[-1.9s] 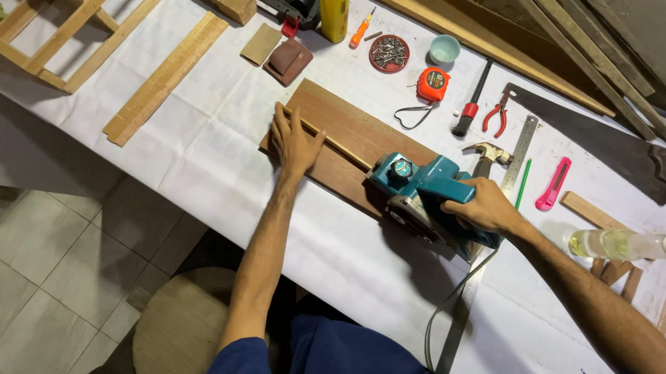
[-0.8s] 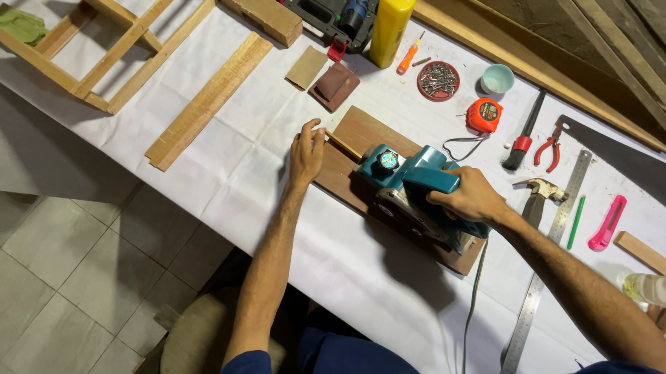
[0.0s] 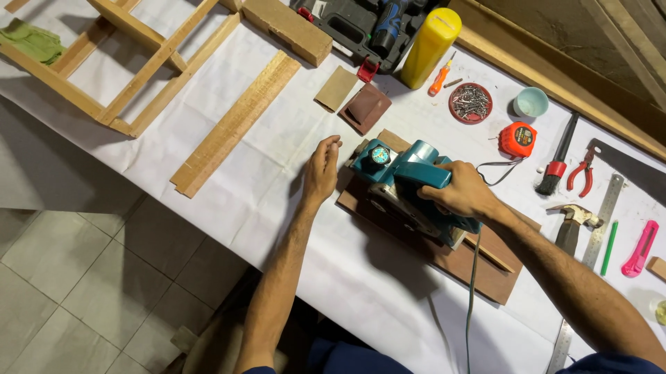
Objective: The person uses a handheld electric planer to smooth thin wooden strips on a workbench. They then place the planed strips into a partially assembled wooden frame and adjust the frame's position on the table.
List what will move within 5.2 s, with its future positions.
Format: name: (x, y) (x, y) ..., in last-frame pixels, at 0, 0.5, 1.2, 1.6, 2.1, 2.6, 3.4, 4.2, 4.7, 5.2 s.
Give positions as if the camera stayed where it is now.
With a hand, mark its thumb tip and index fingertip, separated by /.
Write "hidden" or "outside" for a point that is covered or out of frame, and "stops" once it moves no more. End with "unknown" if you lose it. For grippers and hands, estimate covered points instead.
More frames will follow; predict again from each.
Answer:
teal electric planer: (411, 189) (405, 188) (537, 274) (596, 319) (587, 320) (552, 291) (493, 253) (428, 209) (395, 180) (408, 187)
thin light wooden strip: (487, 252) (487, 252) (463, 227) (474, 235) (493, 248) (496, 247) (456, 226) (506, 260) stops
left hand: (334, 146)/(339, 137) (337, 150)/(340, 142) (435, 212)/(446, 200) (438, 219)/(438, 217) (438, 222)/(447, 219) (445, 223)/(448, 220) (382, 181)/(375, 169) (351, 160)/(357, 153) (330, 152)/(334, 144) (347, 183)/(348, 174)
right hand: (423, 193)/(426, 180) (412, 188)/(415, 177) (548, 279)/(546, 269) (613, 328)/(611, 321) (604, 330)/(596, 314) (571, 298)/(562, 281) (509, 259)/(512, 258) (441, 213)/(443, 207) (401, 179)/(406, 169) (416, 186)/(417, 183)

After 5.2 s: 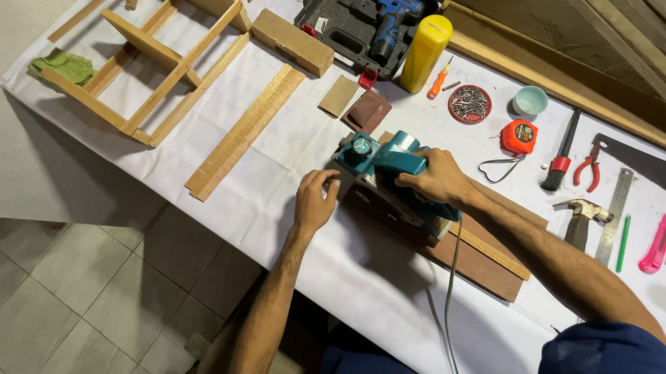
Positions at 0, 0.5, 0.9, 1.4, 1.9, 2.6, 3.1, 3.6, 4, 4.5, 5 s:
teal electric planer: (393, 182) (525, 255) (603, 314) (579, 306) (542, 275) (511, 256) (474, 237) (432, 212) (402, 192) (405, 188) (547, 262)
thin light wooden strip: (481, 246) (459, 234) (489, 244) (486, 241) (469, 226) (454, 223) (406, 196) (492, 255) (492, 255) (492, 255) (445, 221)
left hand: (336, 182)/(337, 174) (422, 218)/(431, 203) (441, 220)/(443, 216) (439, 219)/(442, 213) (439, 217)/(441, 211) (381, 179)/(367, 158) (356, 170)/(356, 158) (335, 164)/(339, 153) (323, 163)/(327, 152) (351, 186)/(350, 180) (424, 212)/(429, 206)
right hand: (400, 180)/(402, 178) (535, 262)/(532, 246) (618, 326)/(613, 304) (599, 320)/(592, 298) (562, 286)/(553, 263) (531, 266)/(526, 252) (492, 245)/(489, 227) (446, 215)/(446, 207) (415, 193)/(420, 187) (415, 189)/(420, 189) (554, 263)/(562, 261)

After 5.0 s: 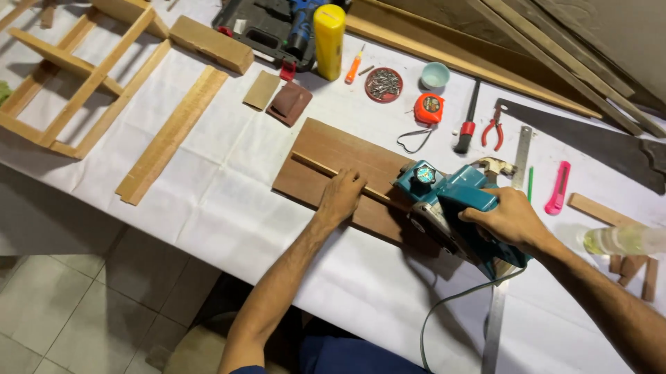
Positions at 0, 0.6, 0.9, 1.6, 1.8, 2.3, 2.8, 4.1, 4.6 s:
teal electric planer: (460, 216) (501, 257) (490, 254) (442, 220) (429, 215) (389, 189) (355, 168) (468, 222) (523, 269)
thin light wooden strip: (364, 189) (389, 188) (387, 186) (374, 175) (362, 169) (328, 149) (419, 221) (384, 194) (405, 202)
left hand: (358, 188)/(362, 183) (382, 195)/(374, 180) (381, 194)/(373, 180) (359, 172)/(363, 165) (323, 150)/(320, 136) (307, 138)/(314, 130) (297, 129)/(304, 122) (380, 203)/(387, 184) (383, 194)/(385, 190)
right hand: (464, 215)/(473, 214) (513, 264)/(516, 256) (502, 263)/(501, 257) (454, 226)/(460, 226) (439, 219)/(447, 222) (397, 191)/(404, 190) (361, 169)/(367, 169) (472, 224)/(480, 221) (538, 278)/(534, 263)

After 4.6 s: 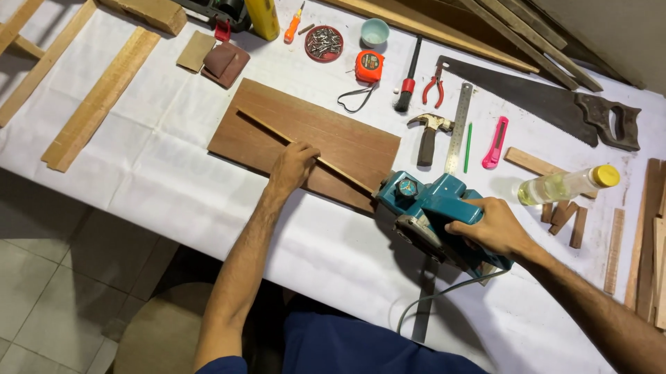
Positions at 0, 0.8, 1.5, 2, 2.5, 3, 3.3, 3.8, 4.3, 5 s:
teal electric planer: (441, 222) (395, 196) (369, 187) (334, 166) (302, 144) (283, 127) (302, 135) (383, 178) (489, 276) (532, 303)
thin light wooden strip: (310, 155) (308, 147) (250, 125) (259, 126) stops
left hand: (316, 158)/(318, 154) (318, 157)/(320, 154) (241, 116)/(236, 105) (233, 113)/(237, 103) (207, 103)/(213, 93) (197, 104)/(200, 92) (218, 109)/(221, 98) (339, 154)/(341, 134) (475, 248)/(484, 228) (540, 282)/(542, 265)
right hand: (452, 229)/(452, 217) (403, 198)/(402, 187) (371, 188)/(374, 174) (328, 161)/(333, 153) (290, 136)/(301, 137) (268, 112)/(279, 109) (288, 124)/(297, 114) (376, 174)/(380, 169) (507, 277)/(507, 287) (563, 308)/(559, 309)

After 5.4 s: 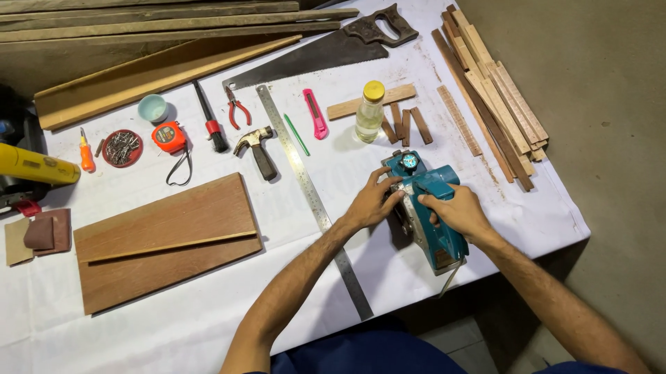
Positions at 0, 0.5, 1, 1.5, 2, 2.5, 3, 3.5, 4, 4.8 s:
thin light wooden strip: (171, 247) (171, 247) (172, 245) (174, 262) (116, 275) (14, 323) (3, 329) outside outside outside
left hand: (402, 195)/(400, 179) (334, 197)/(332, 181) (203, 238)/(201, 226) (185, 256)/(179, 250) (124, 282)/(116, 275) (26, 326)/(11, 329) (6, 332)/outside (14, 326)/outside outside outside
right hand: (423, 200)/(427, 205) (335, 191)/(339, 163) (227, 239)/(224, 224) (199, 252)/(206, 247) (148, 262)/(135, 252) (43, 282)/(26, 286) (39, 283)/(18, 289) (32, 284)/(13, 287) outside outside

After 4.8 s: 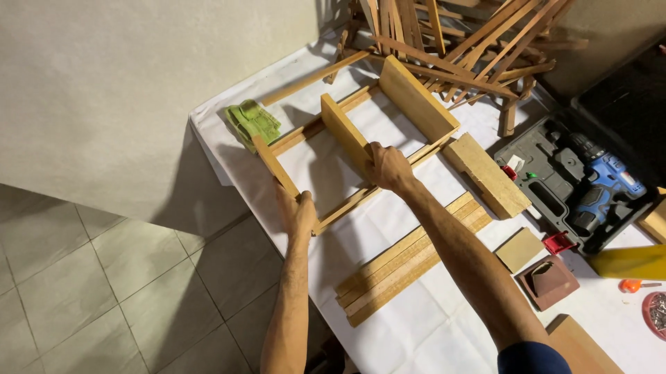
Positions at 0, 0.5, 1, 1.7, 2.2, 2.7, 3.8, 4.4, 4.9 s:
wooden shelf frame: (354, 143) (365, 134) (479, 218) (593, 364) outside outside outside stops
yellow plastic bottle: (630, 262) (630, 262) (630, 262) (630, 262) (630, 262) (630, 262) (657, 251) (665, 231) (659, 222)
left hand: (307, 193)/(274, 178) (308, 190)/(272, 167) (385, 235)/(368, 194) (483, 338)/(477, 286) (521, 368)/(534, 321) (514, 360)/(524, 316) (598, 253)/(613, 209) (585, 237)/(599, 218) (588, 240)/(605, 205)
right hand: (371, 163)/(371, 151) (378, 155)/(382, 144) (477, 235)/(484, 233) (564, 370)/outside outside outside (619, 250)/(618, 256) (605, 233)/(637, 237) (600, 236)/(627, 228)

